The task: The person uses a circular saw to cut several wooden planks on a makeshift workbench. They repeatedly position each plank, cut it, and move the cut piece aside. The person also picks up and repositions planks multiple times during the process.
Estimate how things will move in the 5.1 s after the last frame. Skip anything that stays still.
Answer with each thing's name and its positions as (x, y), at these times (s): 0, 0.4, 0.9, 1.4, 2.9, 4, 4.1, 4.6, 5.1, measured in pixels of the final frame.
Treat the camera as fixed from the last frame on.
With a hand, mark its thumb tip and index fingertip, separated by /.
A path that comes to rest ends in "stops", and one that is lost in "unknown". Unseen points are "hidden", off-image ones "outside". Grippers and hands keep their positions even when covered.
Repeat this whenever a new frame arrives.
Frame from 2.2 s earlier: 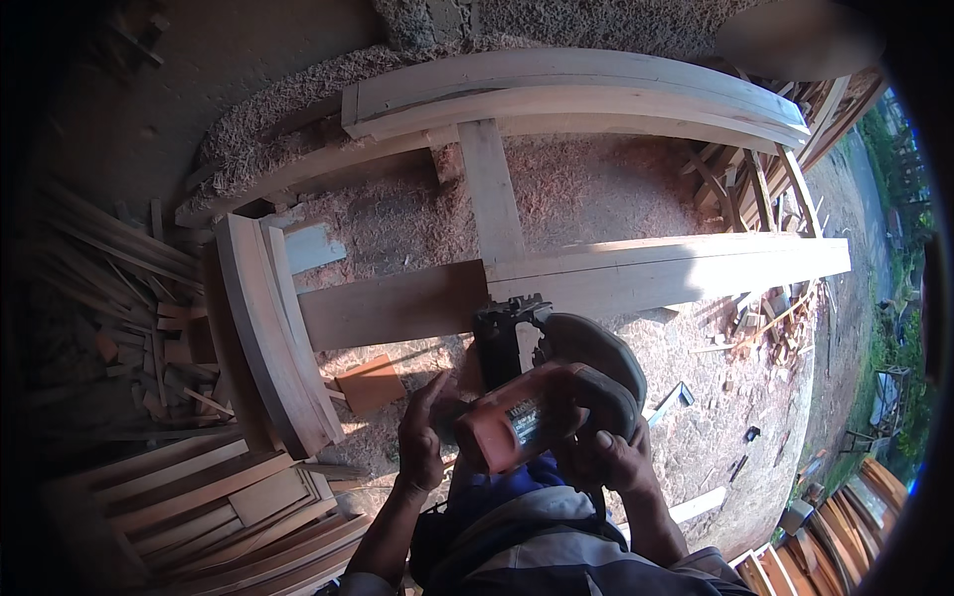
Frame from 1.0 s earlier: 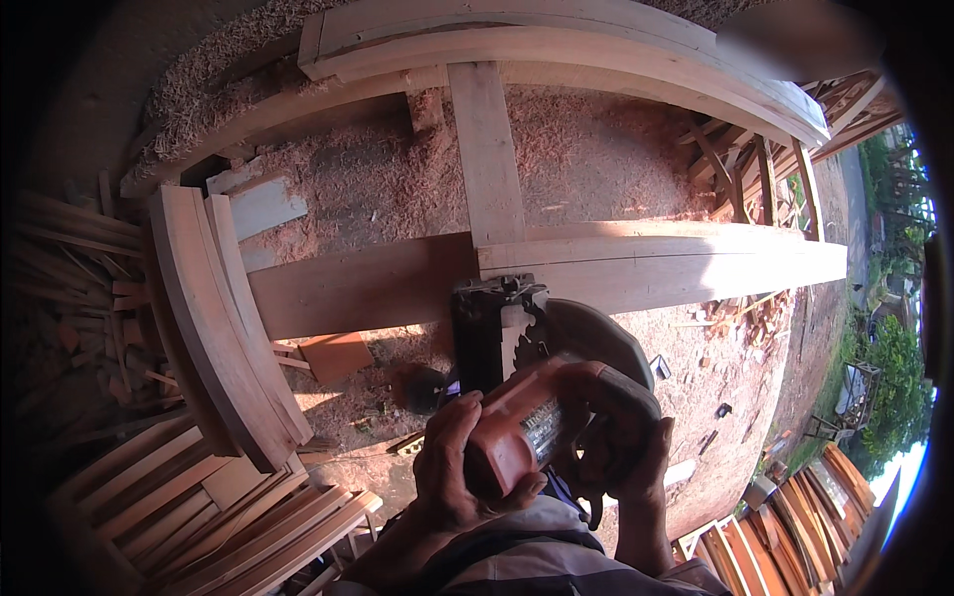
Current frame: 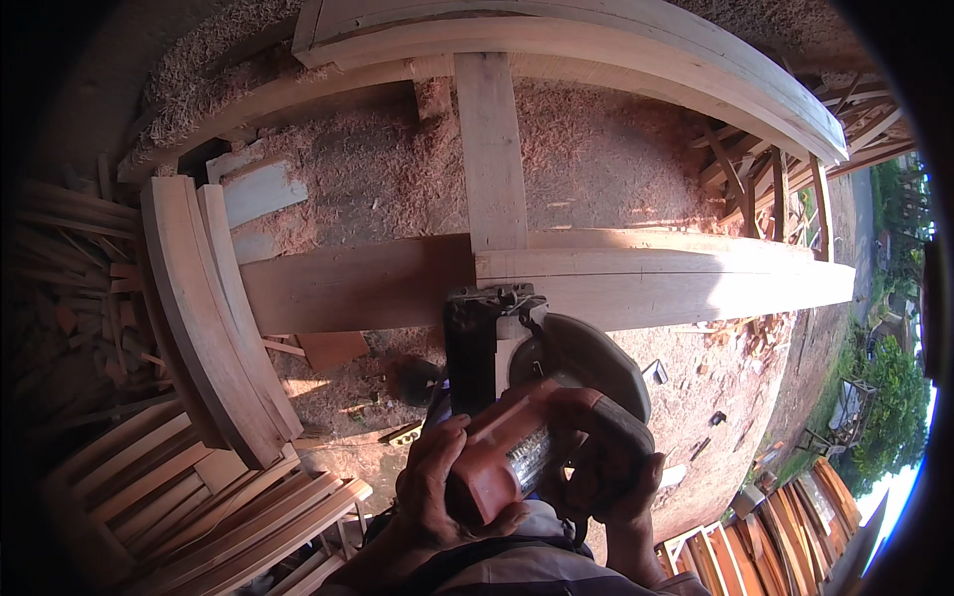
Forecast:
red and grey circular saw: (537, 417) (535, 413) (536, 407) (537, 401) (539, 368) (542, 341) (542, 339) (542, 330) (544, 319)
left hand: (528, 510)/(458, 428) (528, 509)/(455, 428) (528, 507)/(456, 424) (530, 504)/(454, 417) (536, 481)/(454, 384) (539, 459)/(450, 350) (540, 458)/(450, 348) (540, 453)/(452, 341) (545, 445)/(452, 328)
right hand: (672, 457)/(578, 424) (673, 458)/(578, 422) (677, 456)/(576, 423) (678, 451)/(577, 424) (692, 417)/(580, 393) (705, 393)/(588, 372) (704, 387)/(587, 369) (706, 379)/(588, 362) (706, 371)/(597, 349)

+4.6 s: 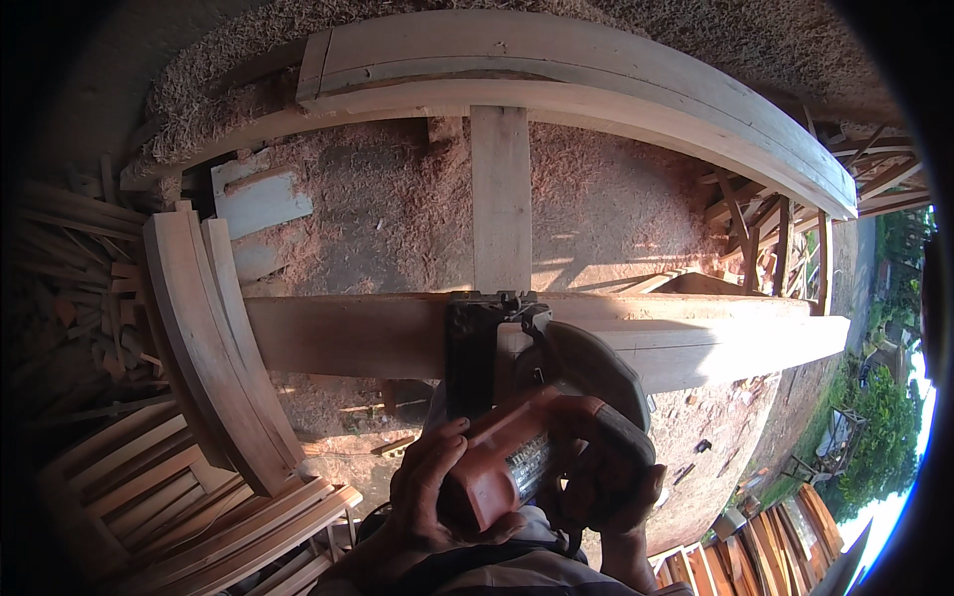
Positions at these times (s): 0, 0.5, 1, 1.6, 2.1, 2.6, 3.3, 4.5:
red and grey circular saw: (537, 417) (539, 408) (542, 401) (542, 389) (542, 378) (547, 354) (551, 349) (555, 346)
left hand: (525, 522)/(458, 438) (530, 518)/(458, 429) (532, 514)/(458, 421) (534, 502)/(460, 407) (539, 500)/(459, 395) (547, 481)/(459, 364) (540, 456)/(457, 341) (530, 413)/(456, 307)
right hand: (675, 470)/(576, 432) (677, 460)/(585, 423) (685, 454)/(586, 425) (691, 441)/(590, 408) (703, 436)/(601, 408) (712, 411)/(598, 382) (697, 383)/(588, 346) (687, 354)/(592, 309)

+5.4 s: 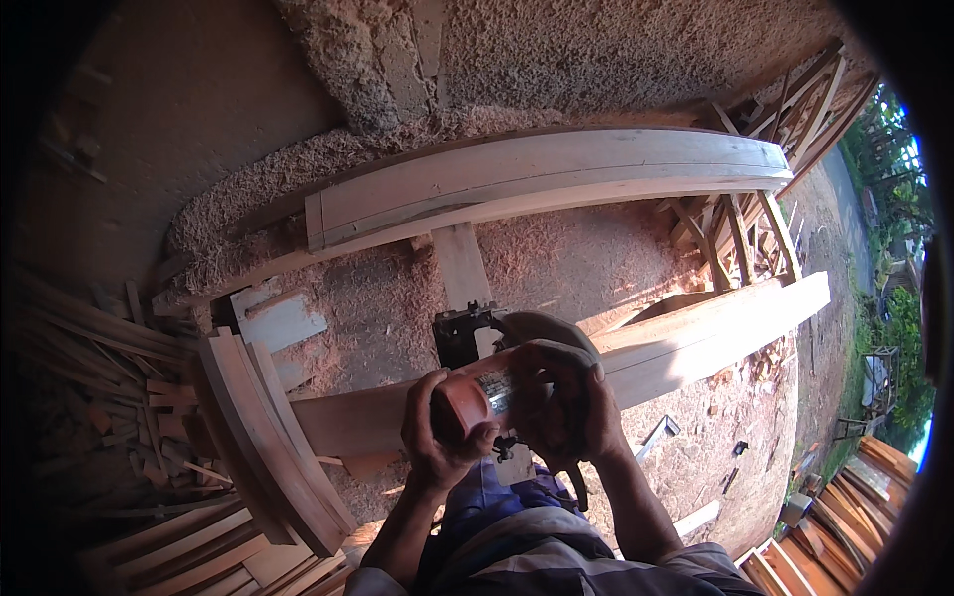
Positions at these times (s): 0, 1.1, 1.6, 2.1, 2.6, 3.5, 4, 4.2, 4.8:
left hand: (498, 429)/(439, 373) (472, 417)/(421, 369) (464, 412)/(413, 365) (461, 410)/(411, 365) (461, 409)/(414, 366) (459, 407)/(409, 362) (462, 407)/(409, 362) (460, 409)/(409, 363) (474, 423)/(427, 364)
right hand: (597, 359)/(543, 349) (568, 355)/(520, 359) (573, 357)/(522, 363) (569, 356)/(519, 358) (575, 355)/(524, 358) (570, 355)/(521, 358) (567, 355)/(520, 359) (567, 356)/(520, 357) (563, 401)/(536, 382)

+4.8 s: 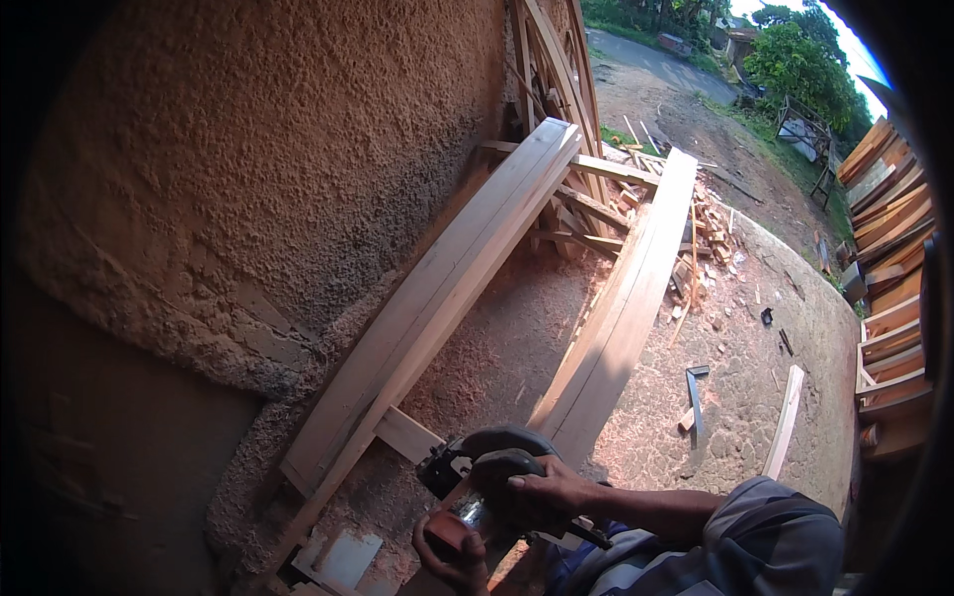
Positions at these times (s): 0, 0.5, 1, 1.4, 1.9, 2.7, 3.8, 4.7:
red and grey circular saw: (486, 489) (509, 468) (691, 392) (755, 369) (770, 367) (745, 370) (795, 561) (766, 533)
long pale wooden plank with pencil lines: (620, 320) (620, 320) (620, 320) (648, 275) (638, 271) (525, 261) (494, 289) (494, 289)
long pale wooden plank with pencil lines: (783, 435) (783, 435) (783, 435) (783, 435) (783, 435) (783, 435) (783, 435) (766, 471)
left hand: (473, 534)/(423, 519) (495, 528)/(437, 493) (578, 466)/(526, 435) (614, 394)/(583, 351) (598, 378)/(578, 336) (477, 391)/(445, 360) (749, 454)/(753, 443) (771, 451)/(772, 451)
right hand: (512, 479)/(495, 478) (545, 484)/(537, 479) (706, 411)/(696, 397) (762, 374)/(753, 364) (779, 364)/(772, 367) (758, 366)/(750, 372) (798, 561)/(787, 566) (774, 535)/(766, 542)

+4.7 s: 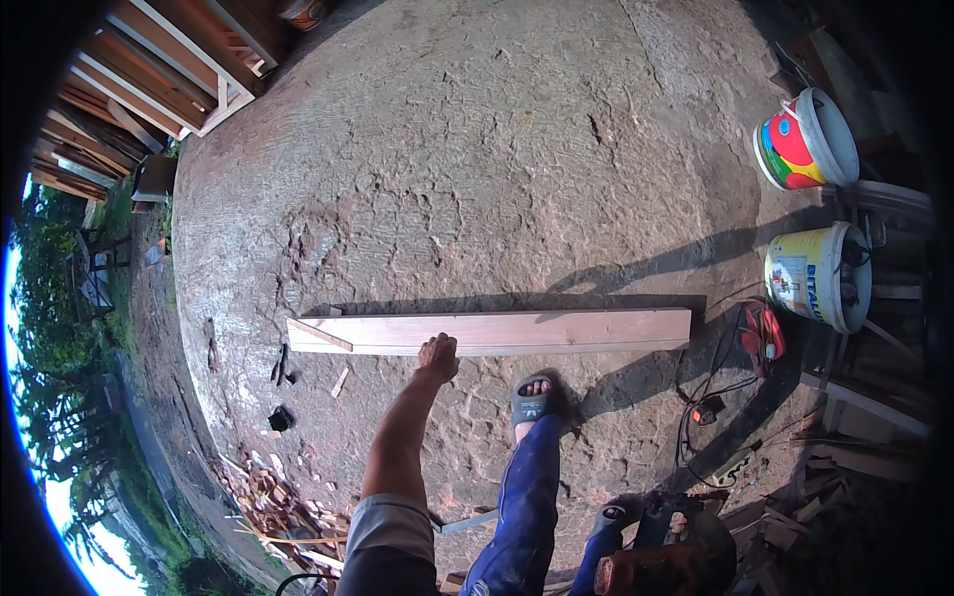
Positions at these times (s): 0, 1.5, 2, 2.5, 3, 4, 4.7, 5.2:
red and grey circular saw: (668, 554) outside outside outside outside outside outside outside
long pale wooden plank with pencil lines: (492, 332) (609, 379) (829, 569) outside outside outside outside outside
left hand: (457, 362)/(453, 348) (486, 413)/(491, 342) outside/(771, 566) outside outside outside outside outside
right hand: (675, 586)/(686, 573) outside outside outside outside outside outside outside

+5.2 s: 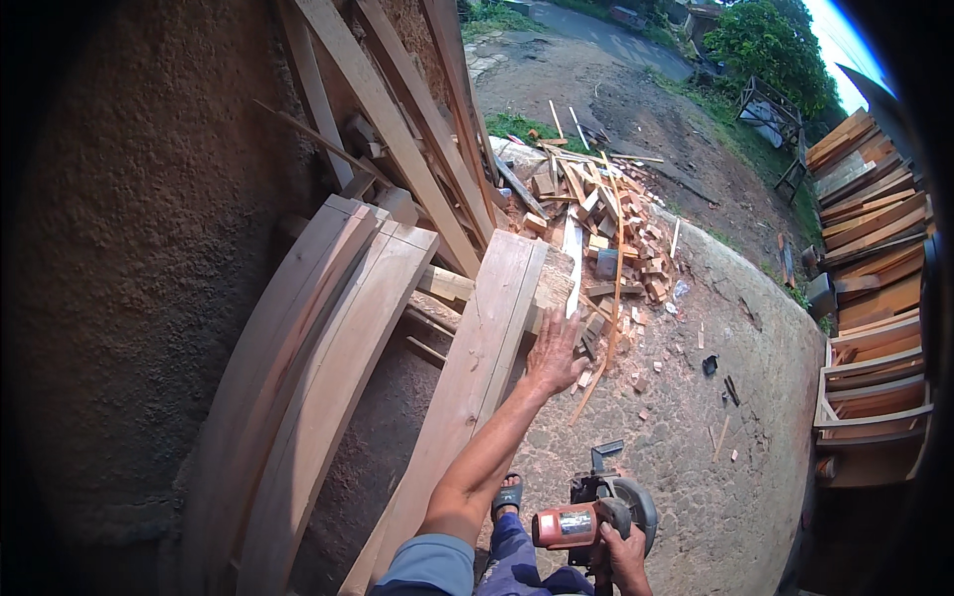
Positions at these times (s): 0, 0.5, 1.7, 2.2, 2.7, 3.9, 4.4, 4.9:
red and grey circular saw: (596, 519) (556, 522) outside outside outside outside outside outside
long pale wooden plank with pencil lines: (331, 387) (331, 387) (331, 387) (331, 387) (331, 387) (331, 387) (251, 540) outside
long pale wooden plank with pencil lines: (465, 395) (420, 518) (405, 585) (403, 583) outside (390, 589) stops
left hand: (583, 361)/(576, 314) outside/(340, 595) outside outside outside outside outside outside
right hand: (604, 526)/(604, 513) (582, 505)/(579, 506) outside outside outside outside outside outside

